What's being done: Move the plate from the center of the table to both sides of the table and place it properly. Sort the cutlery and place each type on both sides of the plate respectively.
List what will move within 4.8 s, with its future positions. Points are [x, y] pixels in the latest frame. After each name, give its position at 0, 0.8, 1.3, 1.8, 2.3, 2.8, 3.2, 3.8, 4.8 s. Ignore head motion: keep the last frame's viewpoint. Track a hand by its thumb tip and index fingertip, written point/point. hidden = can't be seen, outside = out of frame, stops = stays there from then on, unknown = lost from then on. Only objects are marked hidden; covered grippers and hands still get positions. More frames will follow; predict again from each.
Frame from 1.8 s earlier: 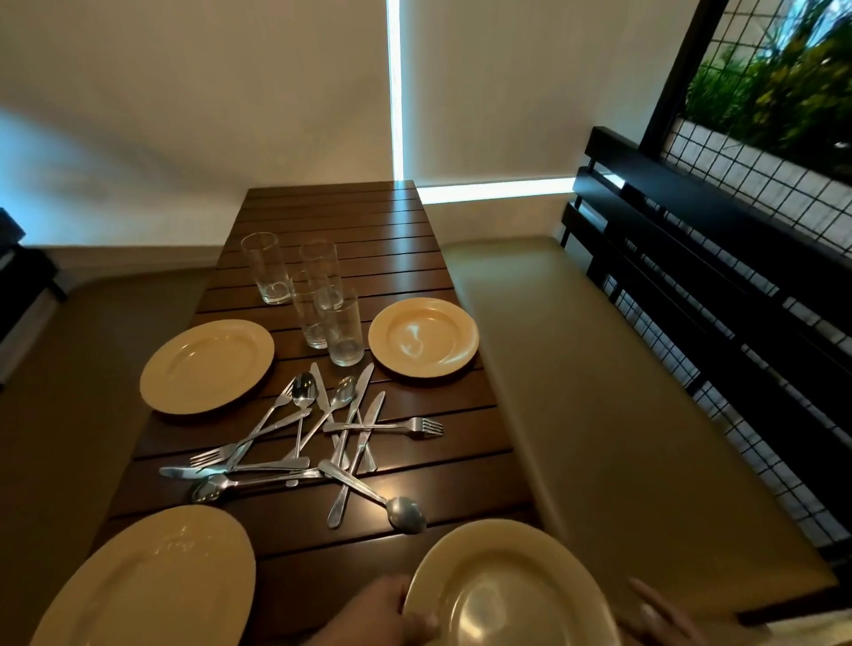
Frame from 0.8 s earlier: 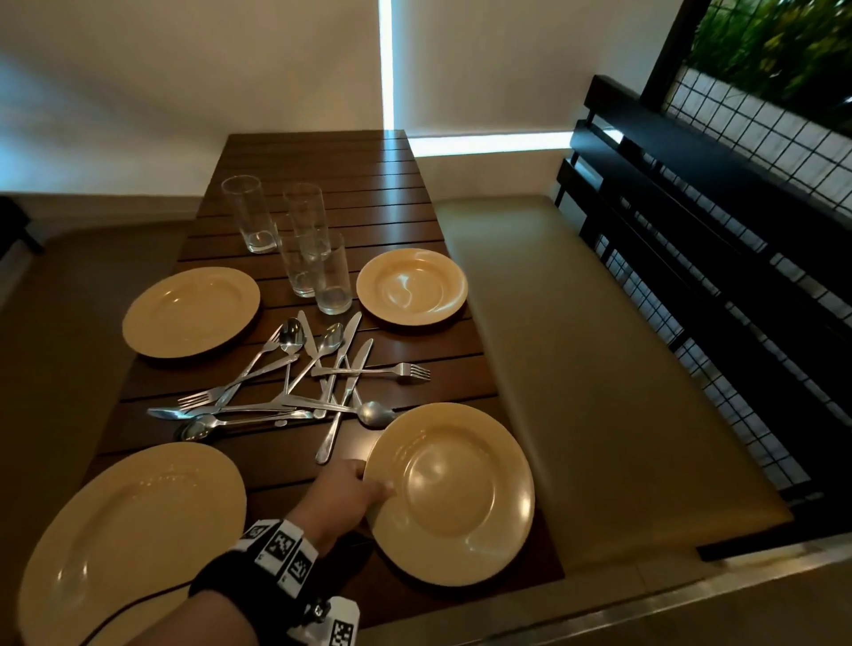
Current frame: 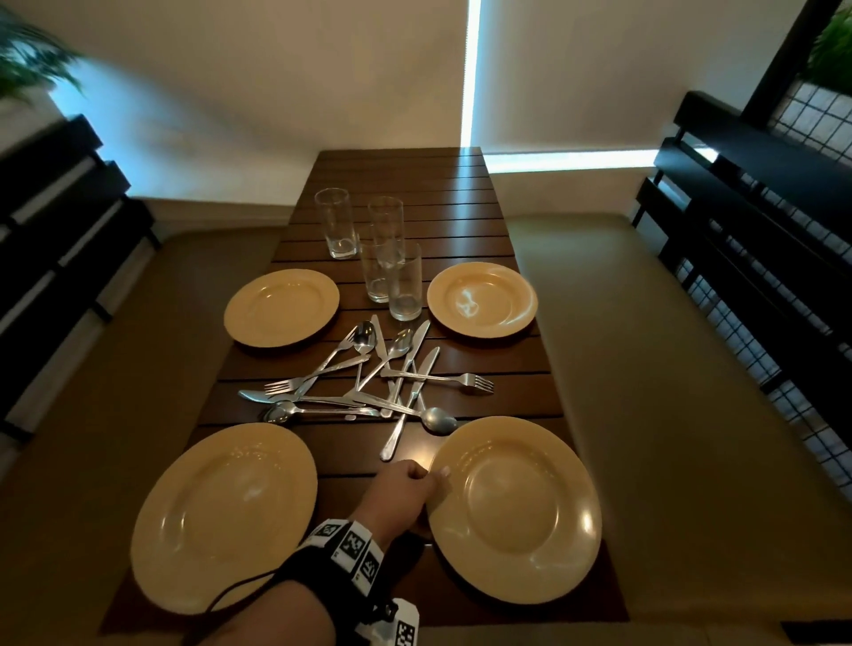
silver fork: [438, 378] [438, 378] [419, 376] [443, 381] hidden hidden hidden hidden hidden
silver fork: [317, 373] [317, 373] [325, 354] [312, 319] hidden hidden hidden hidden hidden
silver spoon: [361, 362] [361, 362] [361, 362] [361, 362] [361, 362] [363, 356] [390, 367] [393, 363] [435, 375]
silver spoon: [381, 365] [381, 365] [381, 365] [381, 365] [381, 365] [381, 365] [381, 365] [398, 354] [430, 361]
bunch of silver cutlery: hidden hidden hidden hidden [406, 357] [438, 348] [452, 361] [461, 373] [436, 374]

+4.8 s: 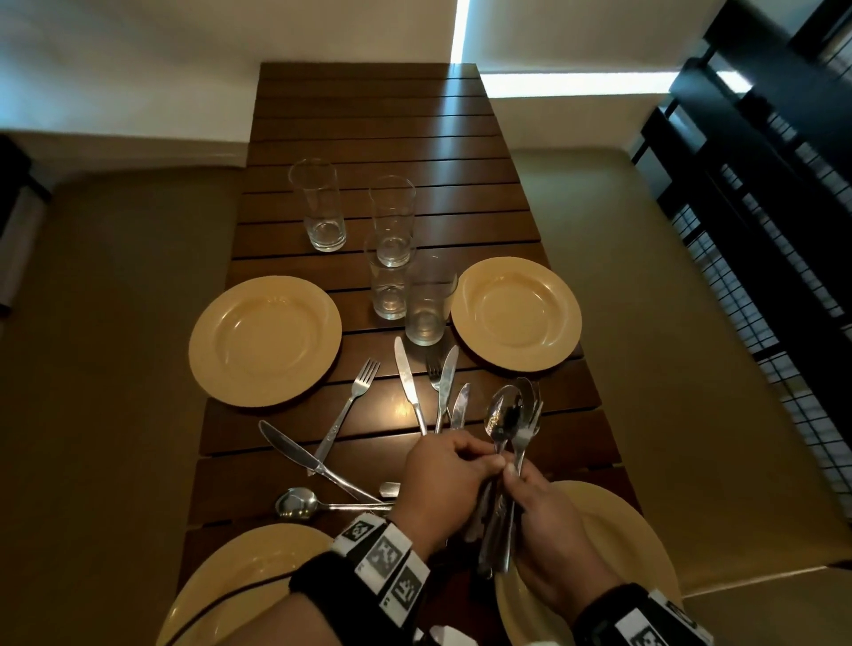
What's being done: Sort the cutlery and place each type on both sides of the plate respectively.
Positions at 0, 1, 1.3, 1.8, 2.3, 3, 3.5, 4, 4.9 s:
silver spoon: [450, 484] [450, 484] [450, 484] [450, 484] [460, 480] [476, 451] hidden hidden hidden
silver table knife: [443, 393] [445, 399] [439, 393] [449, 478] [443, 464] [459, 452] [470, 464] hidden hidden
silver table knife: [411, 390] [411, 390] [411, 390] [411, 390] [411, 390] [411, 390] [411, 390] [415, 407] [418, 441]
bunch of silver cutlery: [507, 469] [553, 493] [554, 493] [555, 488] [542, 489] [488, 469] [491, 473] [529, 486] [557, 483]
left hand: [499, 459]/[500, 450] [441, 416]/[438, 411] [449, 391]/[448, 405] [433, 488]/[442, 474] [431, 468]/[438, 461] [481, 469]/[481, 471] [487, 466]/[488, 496] [433, 395]/[415, 411] [436, 446]/[429, 446]
right hand: [508, 466]/[479, 450] [542, 486]/[524, 503] [543, 486]/[525, 502] [546, 476]/[536, 511] [533, 476]/[517, 492] [489, 452]/[461, 461] [495, 460]/[467, 468] [502, 470]/[488, 471] [524, 478]/[533, 496]

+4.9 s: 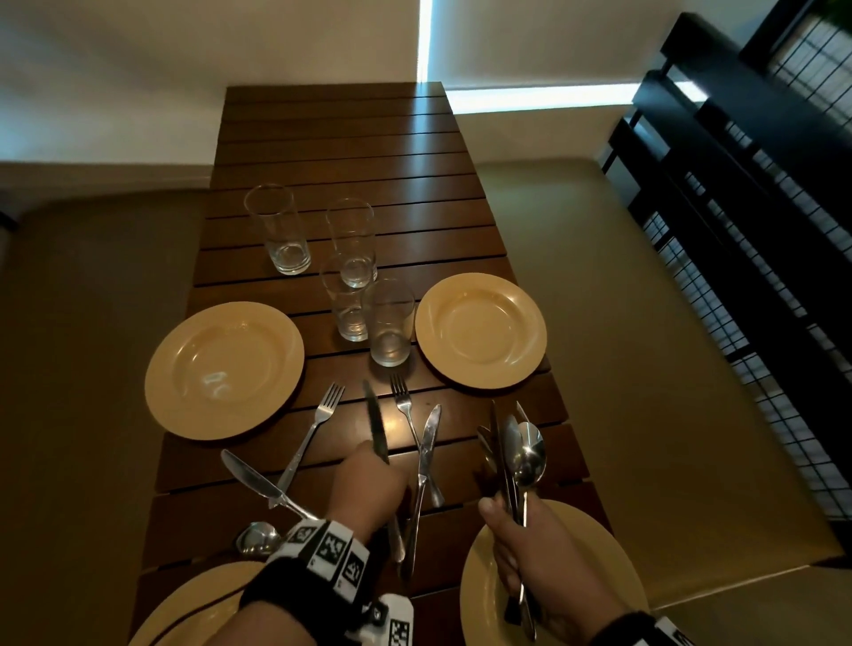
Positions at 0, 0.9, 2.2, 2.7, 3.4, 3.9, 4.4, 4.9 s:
silver table knife: [383, 466] [419, 474] hidden hidden hidden hidden hidden hidden
silver table knife: [277, 494] [277, 494] [277, 494] [277, 494] [277, 494] [288, 502] [304, 485] [318, 447]
bunch of silver cutlery: [515, 506] [507, 502] [395, 330] [363, 367] [429, 415] [462, 479] [469, 497] [484, 497]
left hand: [400, 471]/[394, 471] [420, 478]/[429, 487] [358, 378]/[413, 373] [353, 392]/[397, 401] [366, 441]/[387, 468] [308, 491]/[273, 517] [317, 504]/[306, 510] [330, 451]/[329, 475]
right hand: [481, 503]/[492, 521] [476, 477]/[463, 485] [315, 369]/[329, 371] [295, 389]/[308, 384] [411, 342]/[418, 392] [446, 411]/[456, 449] [448, 439]/[461, 472] [461, 442]/[474, 468]

